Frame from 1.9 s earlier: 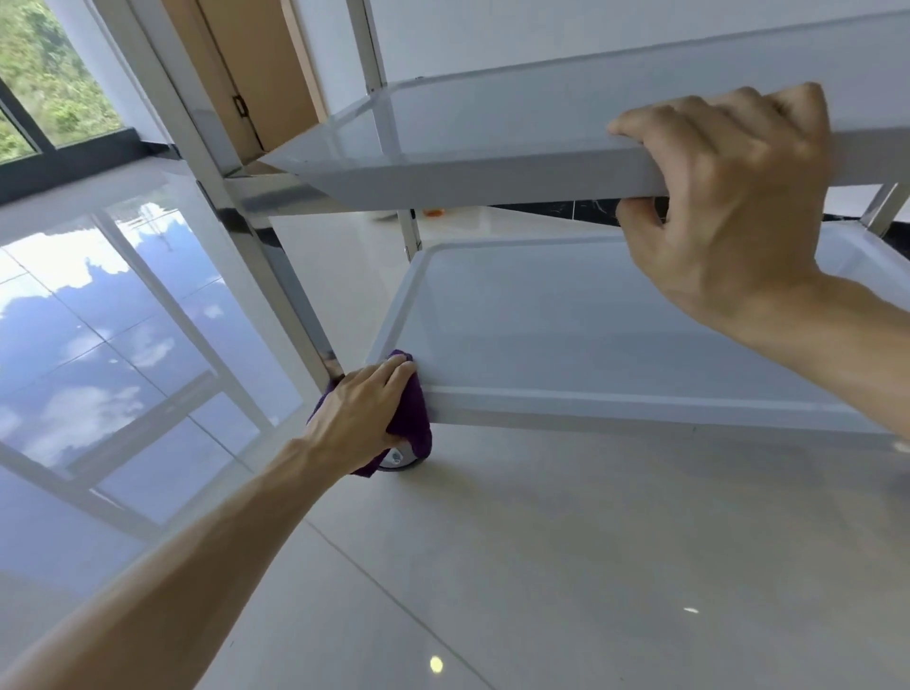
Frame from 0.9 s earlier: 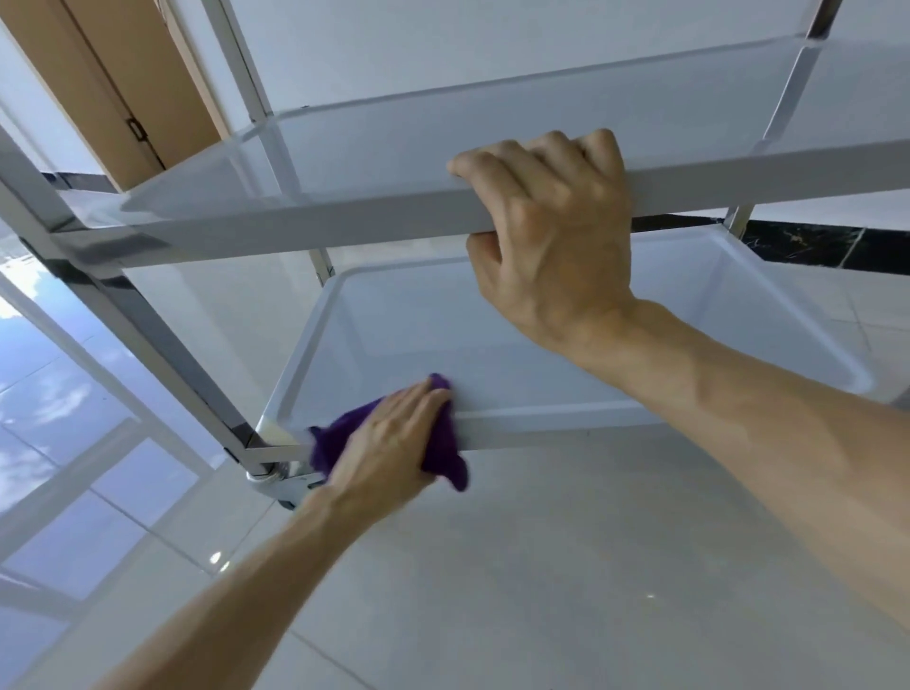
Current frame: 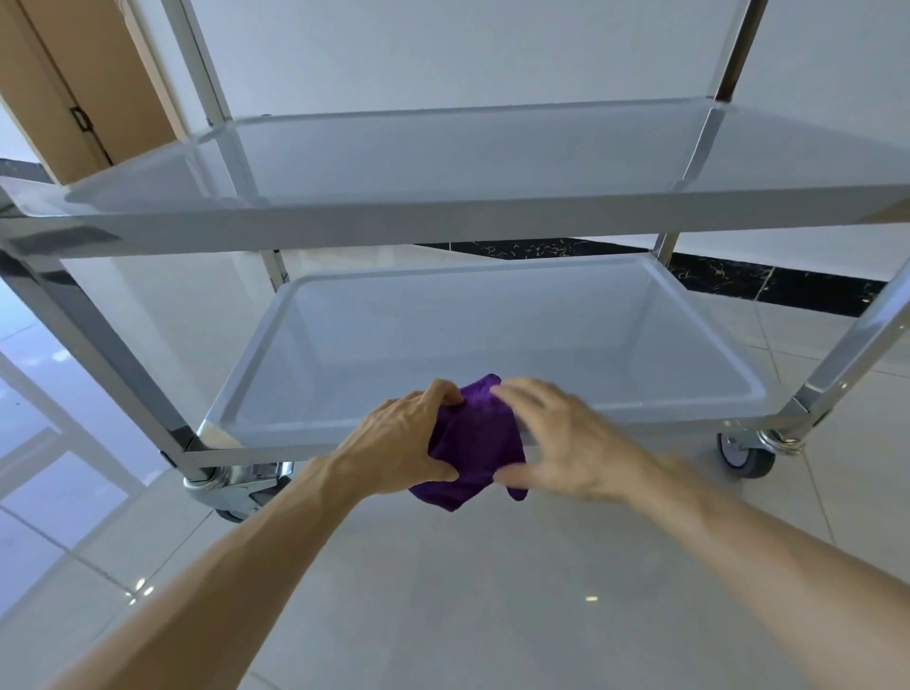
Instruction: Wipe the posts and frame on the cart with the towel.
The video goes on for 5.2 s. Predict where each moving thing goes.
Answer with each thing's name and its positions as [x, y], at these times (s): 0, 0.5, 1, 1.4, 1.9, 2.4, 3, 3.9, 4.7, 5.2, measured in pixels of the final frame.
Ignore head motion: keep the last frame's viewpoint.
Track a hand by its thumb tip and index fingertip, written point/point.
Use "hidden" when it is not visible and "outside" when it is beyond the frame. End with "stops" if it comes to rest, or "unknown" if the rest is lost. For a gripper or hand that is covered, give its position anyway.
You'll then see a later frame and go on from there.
purple towel: [475, 442] [430, 441] [608, 420] [438, 429] [640, 415] [577, 430] [668, 432] [677, 455] [499, 252] hidden
left hand: [458, 470]/[461, 399] [352, 422]/[368, 387] [358, 434]/[372, 390] [359, 433]/[372, 389] [366, 434]/[376, 399] [446, 417]/[443, 391] [493, 449]/[491, 400] [486, 458]/[490, 386] [245, 33]/outside unknown
right hand: [491, 470]/[492, 382] [454, 473]/[441, 394] [619, 466]/[611, 391] [464, 453]/[456, 403] [657, 457]/[650, 388] [621, 449]/[601, 407] [709, 468]/[694, 409] [689, 466]/[662, 414] [547, 263]/[480, 170] unknown

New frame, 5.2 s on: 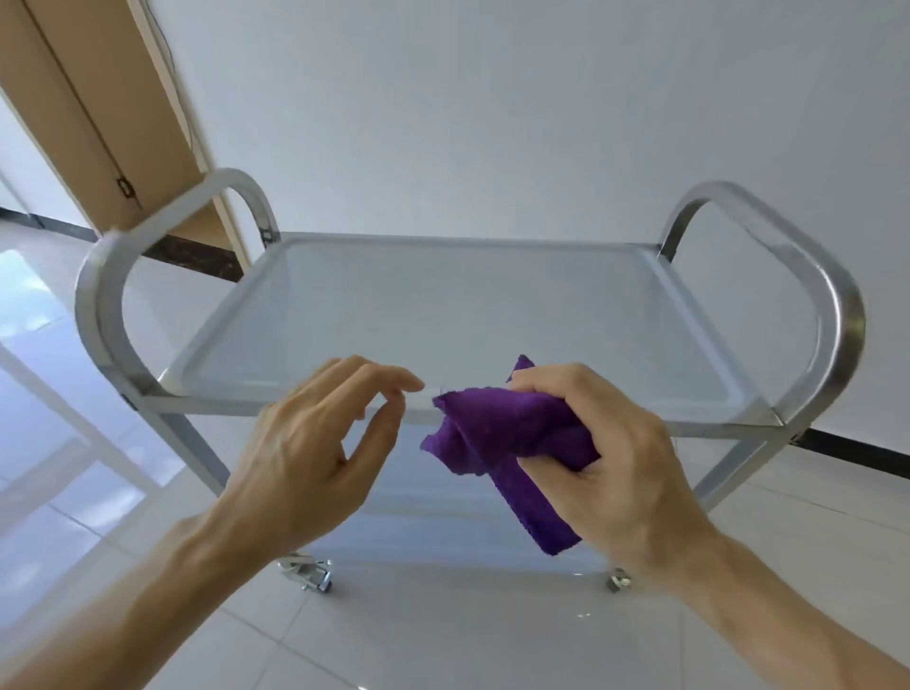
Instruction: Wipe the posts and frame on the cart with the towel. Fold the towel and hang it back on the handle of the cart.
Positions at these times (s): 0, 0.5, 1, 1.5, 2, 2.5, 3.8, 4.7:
purple towel: [509, 441] [594, 399] [671, 390] [701, 350] [713, 315] [702, 296] [611, 160] [599, 70]
three-tier steel cart: [462, 370] [451, 384] [510, 372] [564, 339] [588, 308] [606, 286] [614, 238] [614, 238]
left hand: [394, 402]/[412, 386] [430, 405]/[416, 357] [511, 380]/[497, 337] [562, 318]/[552, 288] [593, 279]/[582, 258] [592, 262]/[583, 245] [620, 83]/[611, 125] [596, 5]/[613, 2]
right hand: [531, 440]/[513, 397] [597, 375]/[595, 376] [681, 372]/[684, 373] [718, 339]/[717, 332] [727, 305]/[728, 293] [716, 290]/[716, 275] [622, 138]/[615, 126] [630, 59]/[636, 64]

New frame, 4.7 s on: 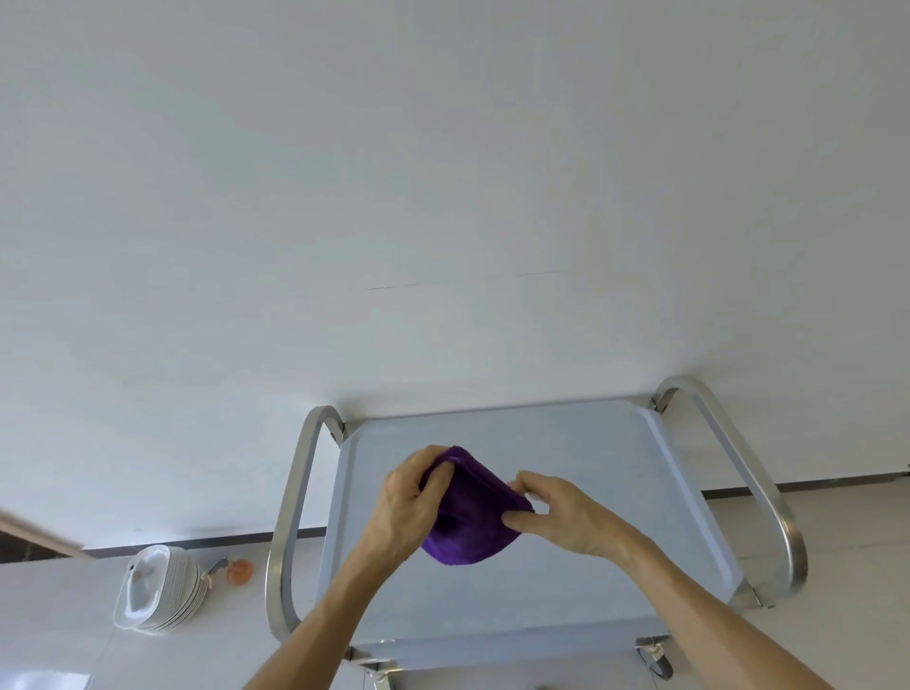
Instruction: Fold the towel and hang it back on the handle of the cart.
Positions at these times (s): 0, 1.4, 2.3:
purple towel: [469, 509] [299, 508] [317, 488]
left hand: [442, 465]/[463, 469] [151, 466]/[172, 448] [211, 464]/[224, 457]
right hand: [504, 520]/[511, 513] [431, 491]/[420, 497] [379, 457]/[384, 450]

